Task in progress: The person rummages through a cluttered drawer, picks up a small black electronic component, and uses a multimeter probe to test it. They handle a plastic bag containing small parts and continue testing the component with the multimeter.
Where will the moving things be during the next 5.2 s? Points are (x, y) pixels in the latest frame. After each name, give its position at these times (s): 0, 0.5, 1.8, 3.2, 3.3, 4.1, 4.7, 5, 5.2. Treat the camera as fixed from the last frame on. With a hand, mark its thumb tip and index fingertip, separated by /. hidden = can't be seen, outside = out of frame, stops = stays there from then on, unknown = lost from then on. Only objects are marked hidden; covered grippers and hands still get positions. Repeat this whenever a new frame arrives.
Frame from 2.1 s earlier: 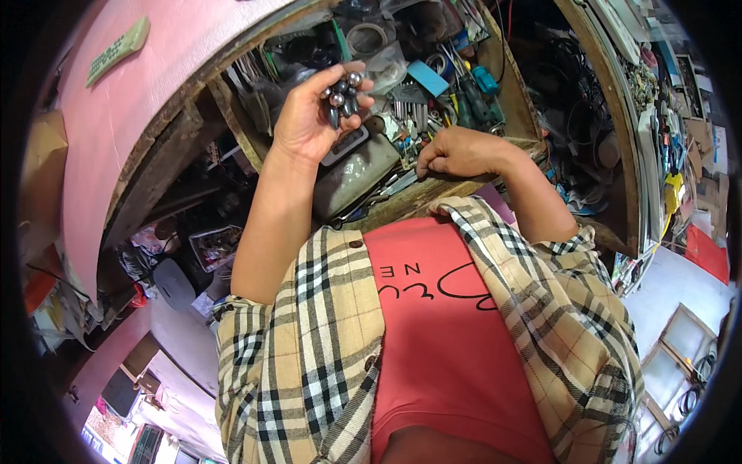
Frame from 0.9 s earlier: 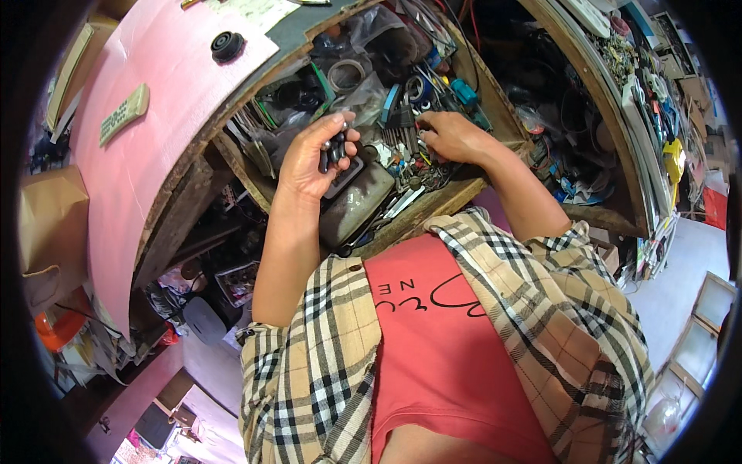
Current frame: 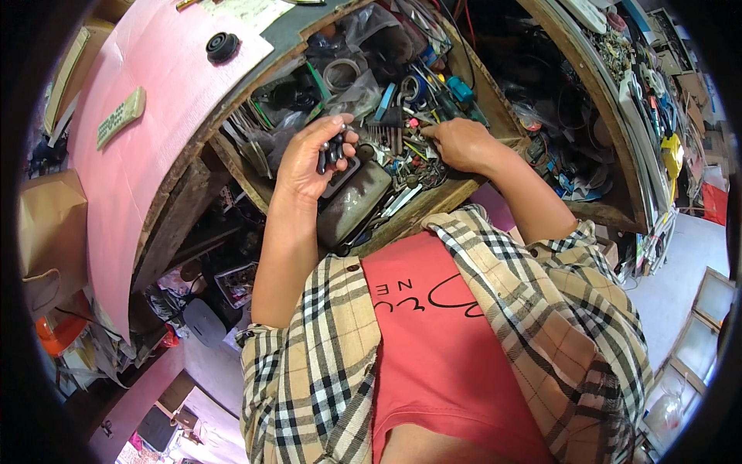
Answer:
small pink and white cap: (413, 122) (413, 122) hidden (433, 110) (433, 110) (432, 107) (430, 105) (467, 92) (486, 90)
right hand: (441, 142)/(425, 133) (442, 147)/(430, 137) (421, 128)/(421, 123) (440, 112)/(429, 101) (440, 111)/(429, 100) (440, 107)/(435, 104) (434, 109)/(432, 104) (470, 94)/(464, 94) (489, 92)/(483, 97)

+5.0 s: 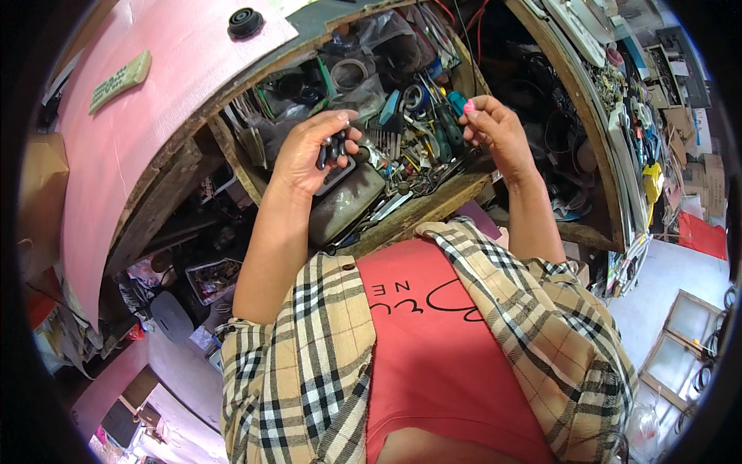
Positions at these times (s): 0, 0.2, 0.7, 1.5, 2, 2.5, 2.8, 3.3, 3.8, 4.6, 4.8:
small pink and white cap: (470, 108) (486, 108) (493, 140) hidden hidden hidden hidden hidden hidden hidden hidden
right hand: (471, 110)/(465, 110) (488, 111)/(481, 115) (498, 144)/(499, 138) (460, 149)/(457, 141) (441, 154)/(439, 153) (442, 164)/(435, 162) (441, 160)/(431, 154) (434, 174)/(421, 172) (428, 155)/(417, 151) (437, 158)/(428, 157) (444, 158)/(438, 158)

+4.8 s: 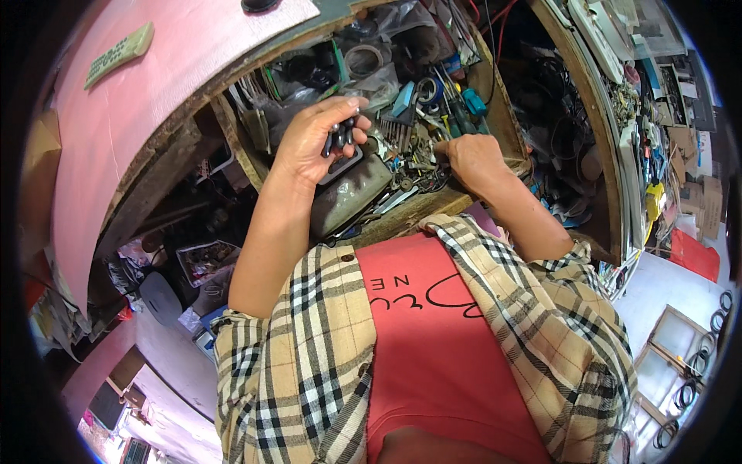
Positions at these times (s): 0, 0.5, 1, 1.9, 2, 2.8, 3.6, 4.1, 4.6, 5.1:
bunch of small black components: (340, 135) (340, 134) (341, 134) (344, 135) (343, 135) (373, 113) (360, 116) (351, 118) (339, 132) (338, 135)
right hand: (452, 154)/(445, 153) (453, 157)/(452, 159) (439, 153)/(442, 154) (458, 128)/(456, 130) (462, 126)/(461, 124) (459, 97)/(456, 92) (159, 253)/(133, 247) (456, 69)/(443, 63) (479, 110)/(481, 103) (458, 118)/(474, 112)

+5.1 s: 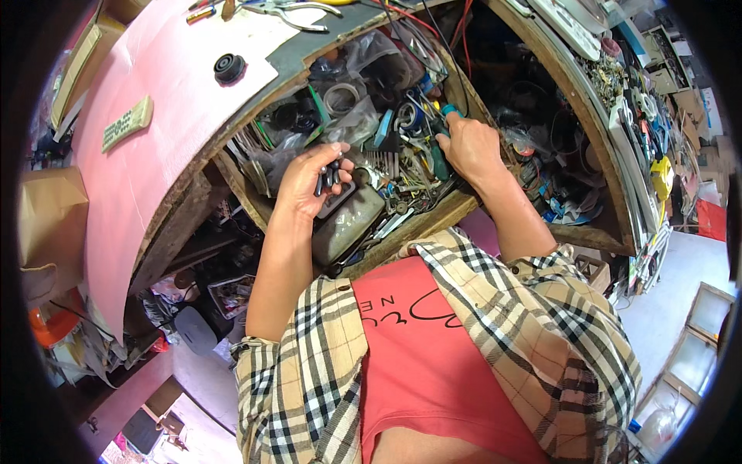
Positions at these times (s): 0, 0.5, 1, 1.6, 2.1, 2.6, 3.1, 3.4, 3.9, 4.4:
right hand: (443, 139)/(457, 130) (458, 150)/(468, 144) (424, 99)/(435, 97) (443, 95)/(455, 93) (452, 92)/(468, 88) (448, 94)/(455, 80) (448, 123)/(450, 124) (446, 110)/(445, 107) (441, 106)/(440, 102) (448, 121)/(443, 108)

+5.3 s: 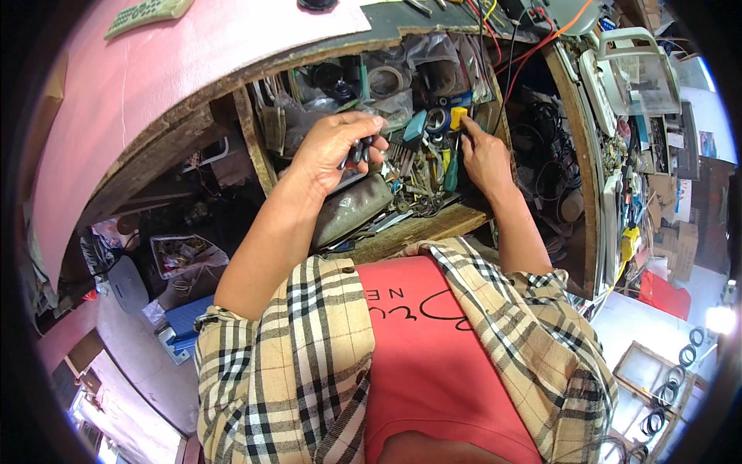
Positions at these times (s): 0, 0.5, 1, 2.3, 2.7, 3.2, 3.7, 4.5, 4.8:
bunch of small black components: (359, 148) (358, 149) (354, 148) (343, 137) (345, 138) (344, 139) (328, 128) stops
clear plastic bag with white parts: hidden hidden hidden (436, 123) (450, 118) (459, 97) (444, 102) (447, 92) (447, 92)
left hand: (380, 121)/(383, 127) (379, 122)/(383, 127) (374, 117)/(378, 123) (357, 108)/(361, 112) (357, 108)/(361, 112) (356, 108)/(361, 112) (334, 96)/(338, 98) stops
right hand: (467, 137)/(465, 121) (473, 125)/(468, 106) (443, 128)/(446, 117) (436, 128)/(428, 116) (443, 118)/(433, 104) (464, 100)/(460, 98) (456, 102)/(457, 100) (389, 129)/(377, 115) (403, 132)/(396, 122)

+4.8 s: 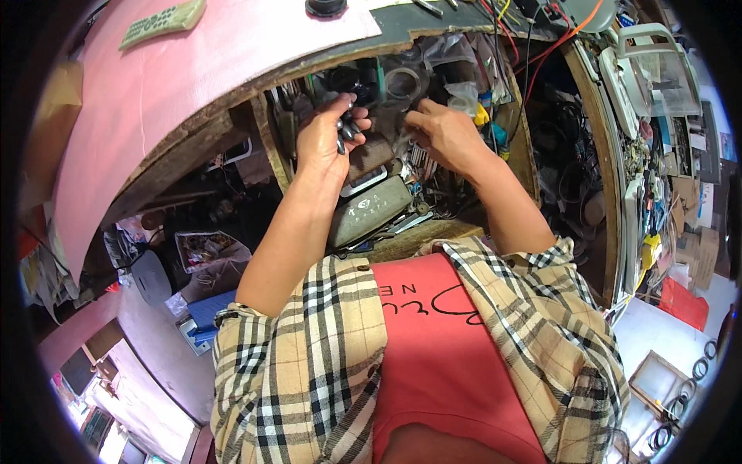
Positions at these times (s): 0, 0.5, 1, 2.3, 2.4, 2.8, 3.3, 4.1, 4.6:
small clear plastic bag of parts: (408, 130) (425, 129) (432, 120) (464, 103) stops
right hand: (421, 133)/(413, 124) (448, 134)/(443, 123) (452, 121)/(450, 111) (422, 121)/(408, 107) (412, 126)/(400, 116) (402, 130)/(393, 119) (418, 147)/(409, 142) (404, 149)/(398, 142) (377, 146)/(365, 132)

